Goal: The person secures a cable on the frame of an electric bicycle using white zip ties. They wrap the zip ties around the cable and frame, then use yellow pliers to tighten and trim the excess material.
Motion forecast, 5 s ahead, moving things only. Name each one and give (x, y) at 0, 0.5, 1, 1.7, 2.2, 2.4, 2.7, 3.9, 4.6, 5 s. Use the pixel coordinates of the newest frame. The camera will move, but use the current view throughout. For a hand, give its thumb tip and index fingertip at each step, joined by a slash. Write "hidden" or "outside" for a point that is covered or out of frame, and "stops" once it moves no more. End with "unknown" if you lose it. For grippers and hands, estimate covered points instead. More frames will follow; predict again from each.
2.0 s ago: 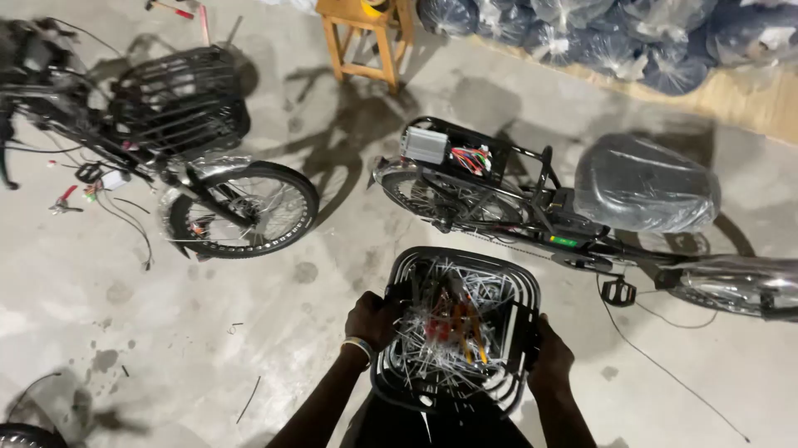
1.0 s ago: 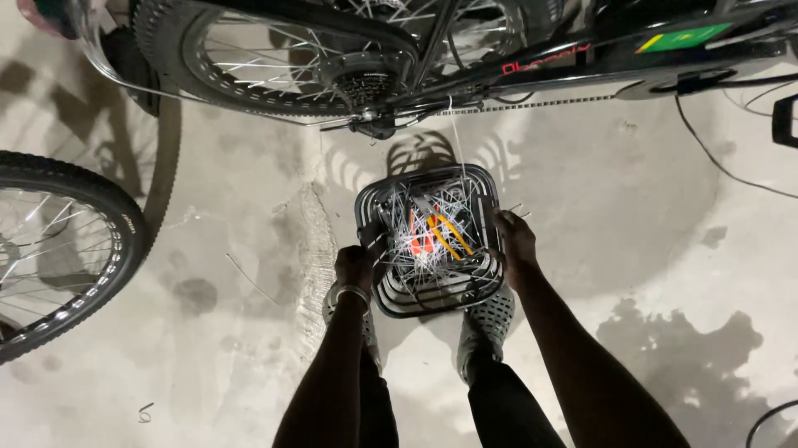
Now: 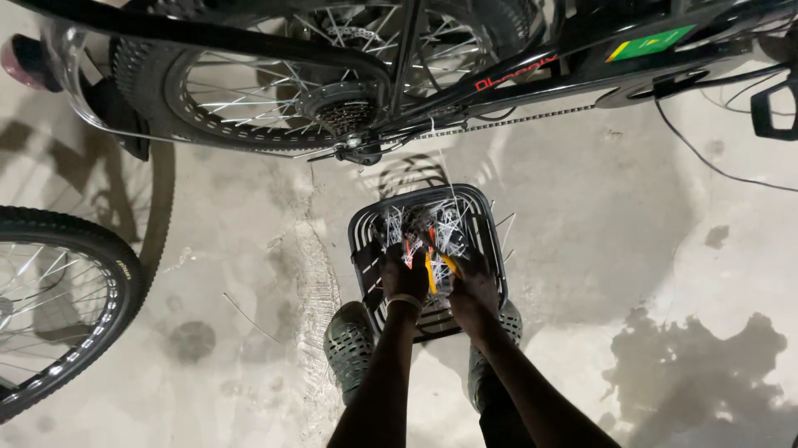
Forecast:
yellow-handled pliers: (433, 261) (452, 264) (458, 248) (470, 221) (461, 180) (459, 186) (464, 183) (478, 250) (475, 272) (534, 235)
left hand: (421, 250)/(400, 246) (461, 239)/(441, 234) (449, 211)/(438, 224) (453, 168)/(438, 174) (450, 150)/(431, 139) (433, 143)/(436, 138) (418, 145)/(431, 147) (440, 223)/(446, 230) (463, 230)/(450, 226) (439, 204)/(428, 199)
right hand: (449, 272)/(451, 269) (441, 282)/(455, 262) (445, 258)/(449, 234) (464, 212)/(459, 216) (467, 180)/(464, 174) (458, 175)/(455, 181) (468, 178)/(465, 174) (490, 208)/(476, 221) (461, 233)/(467, 221) (473, 205)/(458, 180)

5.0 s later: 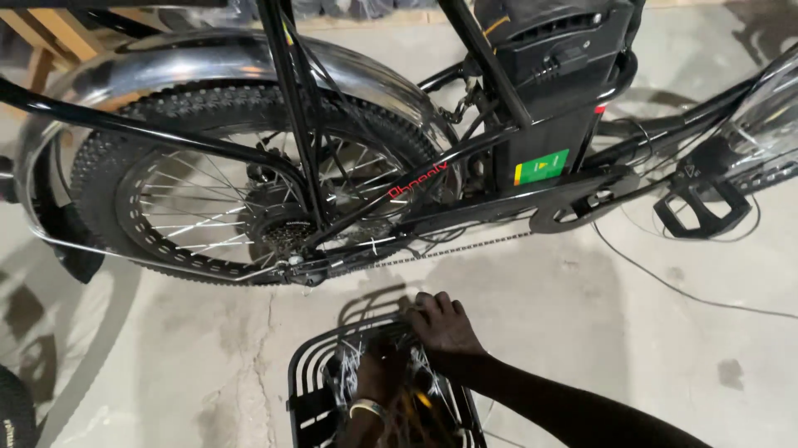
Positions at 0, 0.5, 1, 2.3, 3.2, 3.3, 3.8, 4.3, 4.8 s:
black wire basket of zip ties: (384, 396) (431, 369) (444, 365) (485, 363) stops
white zip tie: hidden hidden hidden hidden (484, 273) (485, 274) (492, 278) (500, 282) (477, 279)
left hand: (396, 338)/(386, 334) (420, 324)/(419, 318) (377, 310)/(376, 295) (417, 304)/(405, 302) (476, 259)/(479, 264) (483, 262)/(489, 265) (474, 263)/(481, 267) (498, 267)/(495, 290) (474, 273)/(476, 280)
right hand: (423, 329)/(403, 300) (489, 321)/(481, 295) (455, 280)/(454, 243) (444, 301)/(450, 316) (486, 283)/(486, 282) (495, 316)/(490, 298) (502, 326)/(498, 313) (501, 273)/(502, 282) (477, 294)/(477, 275)

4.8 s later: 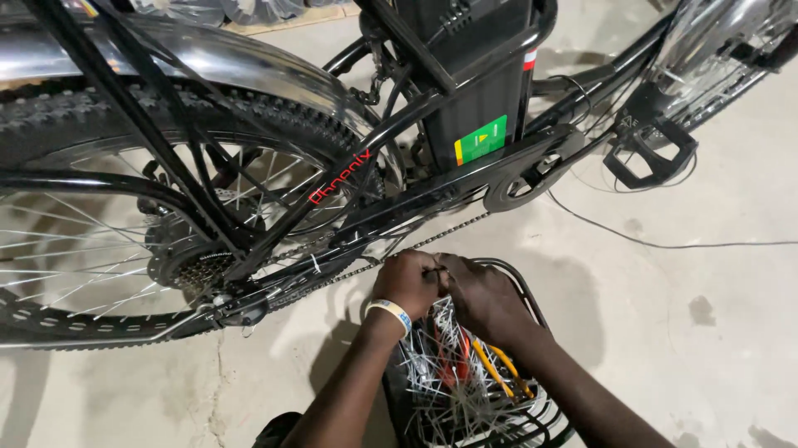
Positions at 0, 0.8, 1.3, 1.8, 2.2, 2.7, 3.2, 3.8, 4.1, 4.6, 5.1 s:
white zip tie: (443, 276) (478, 196) (458, 190) (494, 211) (484, 206) (492, 207) (468, 234) (448, 225) (430, 246) (400, 269) (405, 269)
left hand: (438, 270)/(443, 277) (429, 234)/(423, 218) (439, 213)/(428, 211) (421, 214)/(391, 222) (423, 247)/(404, 252) (379, 242)/(388, 238) (395, 241)/(378, 236) (386, 240)/(374, 247) (392, 243)/(373, 244) (385, 234)/(372, 234) (384, 237)/(376, 241)
right hand: (446, 293)/(442, 271) (441, 206)/(452, 218) (448, 232)/(459, 203) (467, 206)/(461, 214) (461, 200)/(451, 220) (454, 203)/(468, 195) (435, 225)/(441, 223) (438, 252)/(424, 243) (426, 275)/(425, 270) (410, 295)/(421, 319) (410, 287)/(407, 285)

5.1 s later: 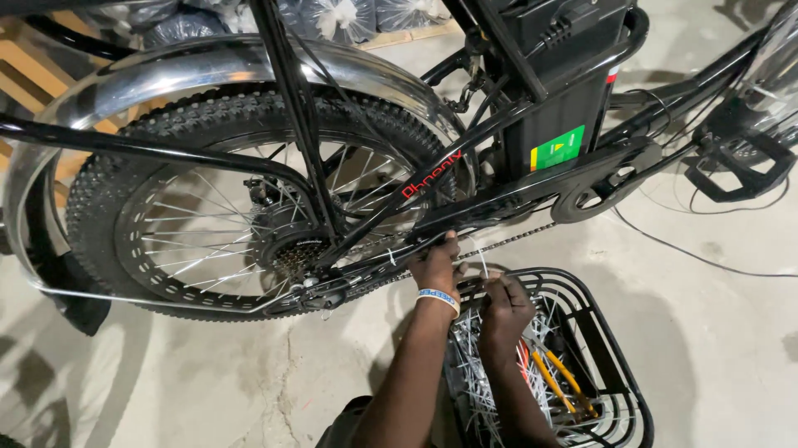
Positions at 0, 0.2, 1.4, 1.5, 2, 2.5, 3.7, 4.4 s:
white zip tie: (483, 261) (484, 261) (468, 238) (469, 234) (457, 243) (464, 238) (472, 251) (474, 241)
left hand: (458, 234)/(450, 238) (457, 234)/(447, 241) (464, 235)/(450, 231) (464, 236)/(453, 231) (458, 248)/(454, 241) (471, 237)/(457, 237) (468, 246)/(461, 244) (478, 239)/(475, 237)
right hand: (487, 279)/(484, 276) (485, 279)/(483, 275) (475, 238)/(479, 234) (481, 231)/(487, 228) (463, 227)/(456, 228) (474, 239)/(471, 238) (482, 259)/(494, 257) (474, 250)/(482, 246)

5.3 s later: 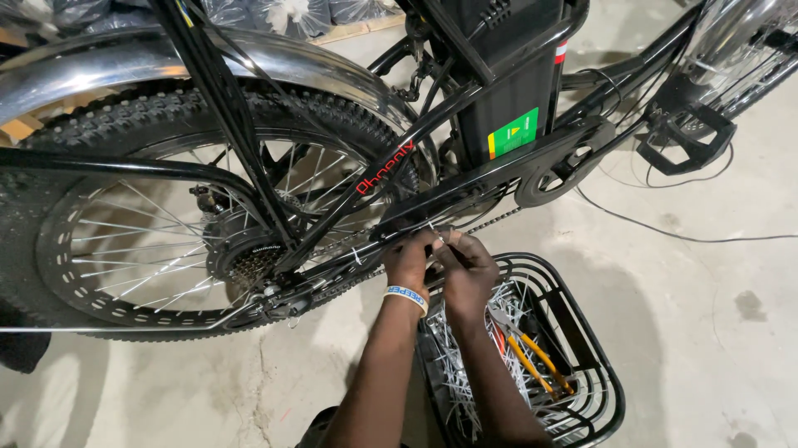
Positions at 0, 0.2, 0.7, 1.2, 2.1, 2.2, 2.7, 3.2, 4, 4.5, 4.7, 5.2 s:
left hand: (444, 238)/(436, 235) (445, 239)/(438, 237) (444, 239)/(439, 234) (430, 240)/(420, 246) (437, 234)/(439, 229) (436, 232)/(445, 226) (426, 233)/(435, 228) (435, 228)/(441, 231) (436, 228)/(438, 226) (430, 230)/(431, 229) (426, 227)/(431, 225) (426, 225)/(432, 222)
right hand: (435, 240)/(443, 232) (443, 237)/(450, 232) (453, 245)/(459, 238) (452, 252)/(461, 249) (435, 250)/(438, 250) (441, 247)/(441, 252) (456, 255)/(457, 265) (444, 269)/(441, 262) (454, 252)/(456, 252) (453, 228)/(443, 234) (446, 222)/(438, 230) (447, 219)/(444, 228)

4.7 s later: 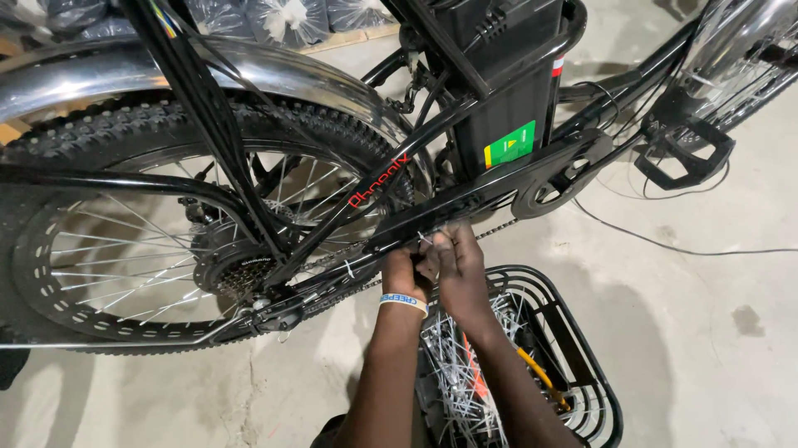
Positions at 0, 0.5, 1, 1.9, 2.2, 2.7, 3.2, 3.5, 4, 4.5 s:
white zip tie: (425, 239) (423, 235) (441, 254) stops
white zip tie: hidden hidden hidden (503, 282) (505, 270) (461, 235) (520, 231) (524, 222) (513, 215) (507, 200)
left hand: (422, 236)/(426, 235) (421, 235)/(427, 232) (443, 251)/(448, 252) (470, 276)/(479, 274) (501, 271)/(513, 268) (462, 251)/(463, 247) (460, 219)/(464, 228) (460, 226)/(468, 229) (458, 226)/(462, 232) (463, 232)/(454, 230)
right hand: (441, 234)/(433, 242) (442, 232)/(439, 240) (469, 326)/(473, 320) (504, 295)/(500, 298) (525, 234)/(527, 238) (467, 276)/(478, 265) (510, 244)/(511, 237) (510, 206)/(510, 203) (489, 215)/(492, 201) (476, 210)/(481, 202)

